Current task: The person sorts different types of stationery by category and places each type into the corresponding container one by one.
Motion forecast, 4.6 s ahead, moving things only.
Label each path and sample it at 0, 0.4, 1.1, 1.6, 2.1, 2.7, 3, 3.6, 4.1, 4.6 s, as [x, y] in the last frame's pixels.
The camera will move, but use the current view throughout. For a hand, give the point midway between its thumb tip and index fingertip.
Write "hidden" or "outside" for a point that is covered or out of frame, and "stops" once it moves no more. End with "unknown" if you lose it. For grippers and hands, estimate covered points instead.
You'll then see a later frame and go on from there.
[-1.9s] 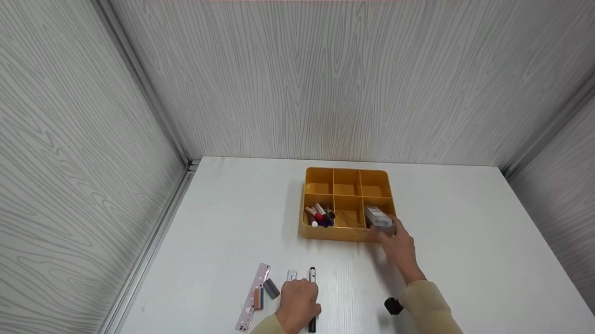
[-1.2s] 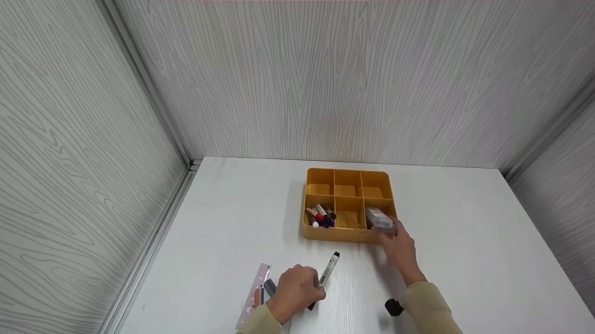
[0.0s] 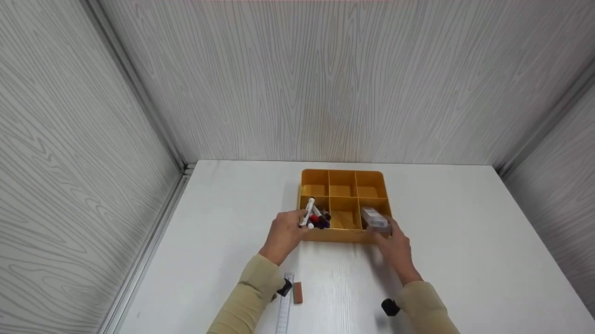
brown eraser: [297, 292] [297, 292] [297, 292] [297, 292] [297, 292] [297, 292] [299, 292] [298, 291] [301, 285] [306, 262]
left hand: [306, 216] [301, 217] [302, 213] [290, 217] [289, 245] [300, 288] [297, 287] [295, 289] [300, 284] [307, 262]

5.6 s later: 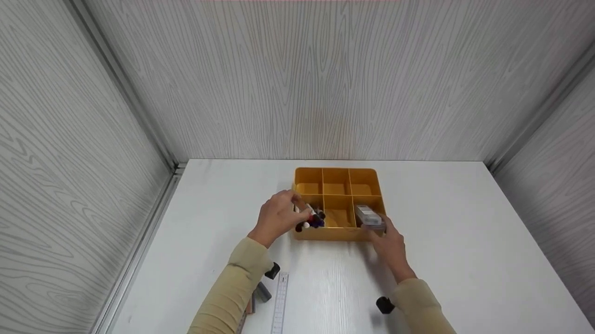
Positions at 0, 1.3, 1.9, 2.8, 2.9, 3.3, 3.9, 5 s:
brown eraser: [303, 205] hidden hidden [307, 191] stops
clear plastic ruler: [280, 306] [280, 306] [280, 306] [280, 306] [280, 306] [280, 306] [280, 306] [292, 294]
left hand: [301, 203] [302, 198] [306, 197] [297, 178] [294, 181] [283, 198] [282, 260] [288, 296]

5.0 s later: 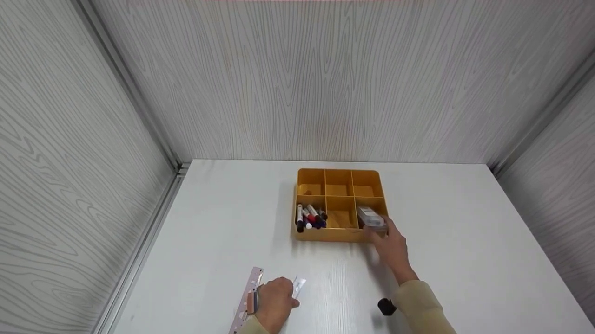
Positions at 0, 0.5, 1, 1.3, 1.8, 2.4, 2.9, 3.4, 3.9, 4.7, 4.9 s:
clear plastic ruler: [294, 293] [297, 296] [299, 296] [312, 280] [336, 237] [346, 223] stops
left hand: [290, 296] [291, 294] [304, 275] [313, 258] [333, 231] [345, 214] [348, 220] [347, 219] [347, 218] [327, 220] [315, 223]

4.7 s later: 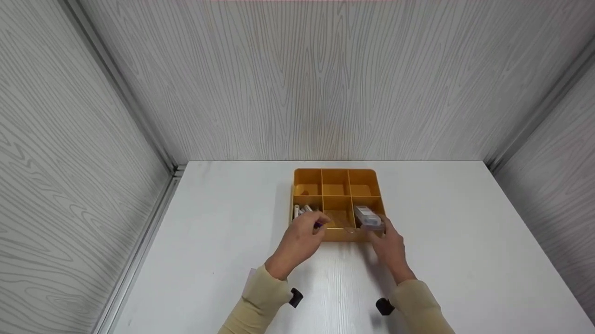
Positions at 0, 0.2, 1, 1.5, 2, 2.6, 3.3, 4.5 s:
dark grey eraser: [260, 293] [260, 293] [260, 293] [260, 293] [264, 294] [265, 296] [270, 279] [290, 202]
left hand: [324, 221] [312, 223] [271, 266] [267, 293] [265, 291] [265, 293] [271, 274] [294, 203]

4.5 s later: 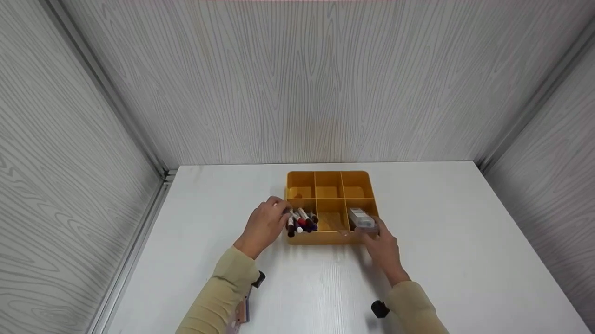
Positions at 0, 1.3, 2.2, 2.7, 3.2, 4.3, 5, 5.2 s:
dark grey eraser: [283, 206] hidden hidden hidden [297, 196] stops
left hand: [287, 206] [295, 191] [301, 191] [289, 194] [270, 201] [256, 285] [249, 308] [249, 308]

